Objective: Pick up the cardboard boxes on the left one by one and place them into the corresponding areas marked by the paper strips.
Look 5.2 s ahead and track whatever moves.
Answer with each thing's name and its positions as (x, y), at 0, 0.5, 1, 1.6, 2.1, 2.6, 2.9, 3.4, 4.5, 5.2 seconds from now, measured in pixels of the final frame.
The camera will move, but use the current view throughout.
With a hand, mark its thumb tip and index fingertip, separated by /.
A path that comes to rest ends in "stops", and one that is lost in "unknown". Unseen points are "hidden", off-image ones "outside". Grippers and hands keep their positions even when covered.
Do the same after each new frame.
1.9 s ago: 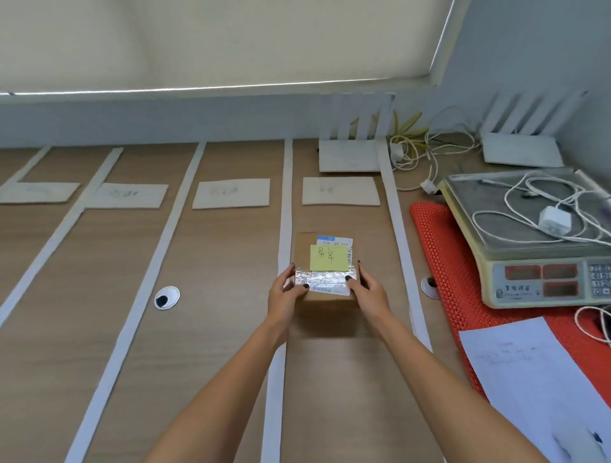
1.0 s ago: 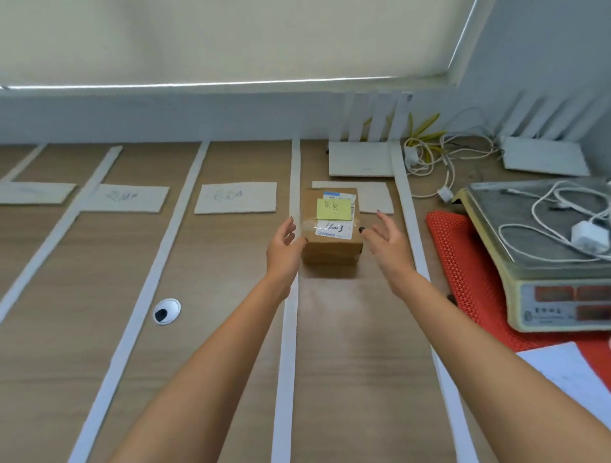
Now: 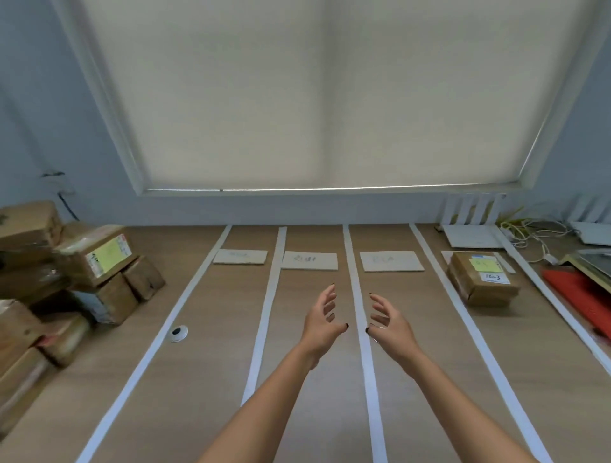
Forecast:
flat cardboard box with blue note: hidden outside outside outside outside outside (53, 275) (184, 298) (388, 338) (385, 288)
left hand: (345, 327)/(334, 287) (242, 323)/(236, 284) (54, 308)/(63, 272) outside outside outside outside (136, 300)/(130, 275) (369, 337)/(366, 322) (372, 295)/(362, 281)
right hand: (368, 328)/(369, 294) (272, 325)/(279, 292) (83, 313)/(102, 285) outside outside outside (53, 278)/(93, 258) (190, 303)/(208, 279) (415, 341)/(414, 331) (405, 293)/(410, 281)

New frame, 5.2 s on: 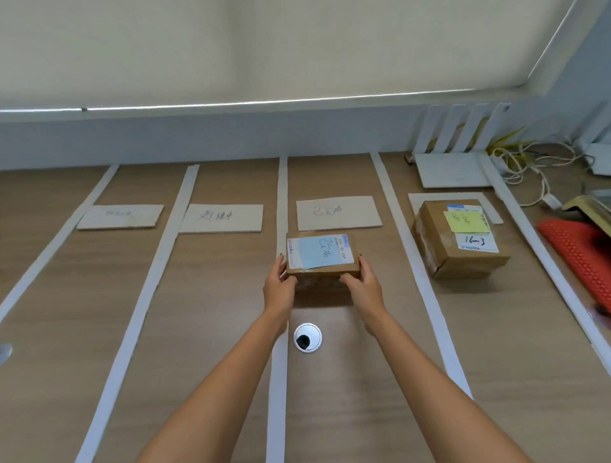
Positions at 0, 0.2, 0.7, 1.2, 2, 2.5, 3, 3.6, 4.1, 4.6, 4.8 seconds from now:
flat cardboard box with blue note: (322, 258) (318, 238) stops
long taped cardboard box with blue note: outside outside outside outside outside outside outside outside outside outside (202, 399)
left hand: (292, 281)/(281, 256) (291, 259)/(283, 234) (281, 272)/(267, 247) (119, 345)/(119, 297) outside outside outside outside outside outside (132, 414)/(163, 369)
right hand: (341, 276)/(353, 253) (335, 256)/(341, 235) (332, 279)/(349, 247) (166, 344)/(189, 292) outside outside outside outside outside outside (179, 454)/(205, 390)

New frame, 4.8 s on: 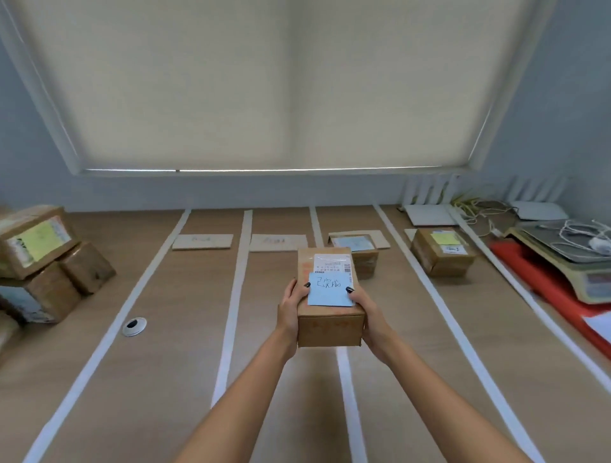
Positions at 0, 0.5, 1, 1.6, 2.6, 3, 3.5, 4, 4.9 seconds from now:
long taped cardboard box with blue note: (329, 296) (386, 299) (360, 286) stops
wide plain cardboard box with yellow note: outside outside outside outside outside outside outside outside (186, 237)
left hand: (311, 286)/(311, 279) (370, 293)/(363, 288) (341, 287)/(340, 278) (330, 290)/(324, 279) outside/(5, 281) outside outside outside (81, 204)/(116, 212)
right hand: (344, 289)/(337, 282) (408, 307)/(406, 295) (382, 293)/(379, 281) (385, 292)/(390, 276) (39, 309)/(58, 276) outside outside outside (203, 229)/(232, 223)

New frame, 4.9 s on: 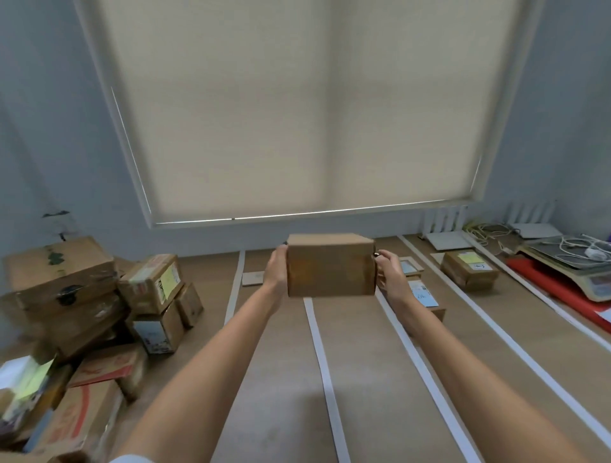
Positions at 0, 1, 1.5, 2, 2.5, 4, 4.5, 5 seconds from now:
wide plain cardboard box with yellow note: (330, 264) (301, 303) (429, 294) (532, 296) (520, 302) (503, 293) stops
left hand: (286, 247)/(296, 250) (257, 289)/(265, 282) (401, 284)/(400, 276) (521, 283)/(501, 277) (510, 286)/(497, 284) (351, 294)/(342, 277) (219, 302)/(216, 284) (122, 321)/(119, 304)
right hand: (373, 255)/(373, 252) (337, 285)/(339, 285) (468, 282)/(459, 278) (568, 286)/(558, 280) (547, 289)/(540, 287) (374, 298)/(375, 281) (238, 303)/(242, 286) (148, 321)/(152, 306)

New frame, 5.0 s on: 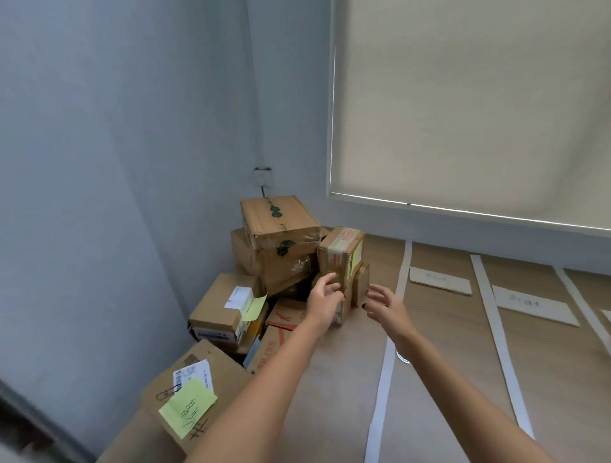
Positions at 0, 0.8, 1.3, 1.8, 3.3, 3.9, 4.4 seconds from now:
large scribbled cardboard box with yellow note and tilted label: (196, 396) (215, 408) (145, 362) (351, 285) outside outside outside
left hand: (340, 295)/(335, 275) (176, 409)/(164, 415) (92, 368)/(85, 357) (322, 280)/(317, 261) outside outside outside
right hand: (364, 305)/(365, 288) (234, 389)/(243, 380) (169, 358)/(176, 345) (387, 296)/(384, 286) outside outside outside

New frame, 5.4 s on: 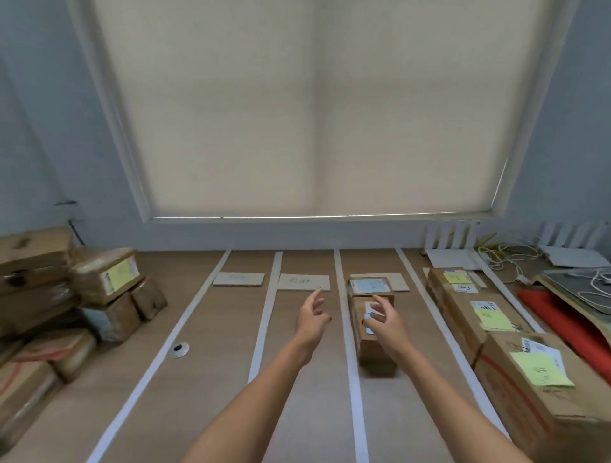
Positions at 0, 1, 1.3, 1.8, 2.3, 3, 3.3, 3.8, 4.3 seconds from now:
narrow cardboard box with purple-printed label and yellow note: outside outside outside outside outside outside (38, 348) (151, 343) (203, 339)
left hand: (326, 317)/(320, 289) (76, 328)/(87, 301) outside outside outside outside (3, 343)/(25, 349) (139, 344)/(149, 355) (184, 333)/(196, 338)
right hand: (363, 319)/(372, 296) (109, 329)/(127, 305) outside/(22, 311) outside outside outside (47, 348)/(59, 333) (149, 345)/(156, 329) (199, 336)/(209, 328)

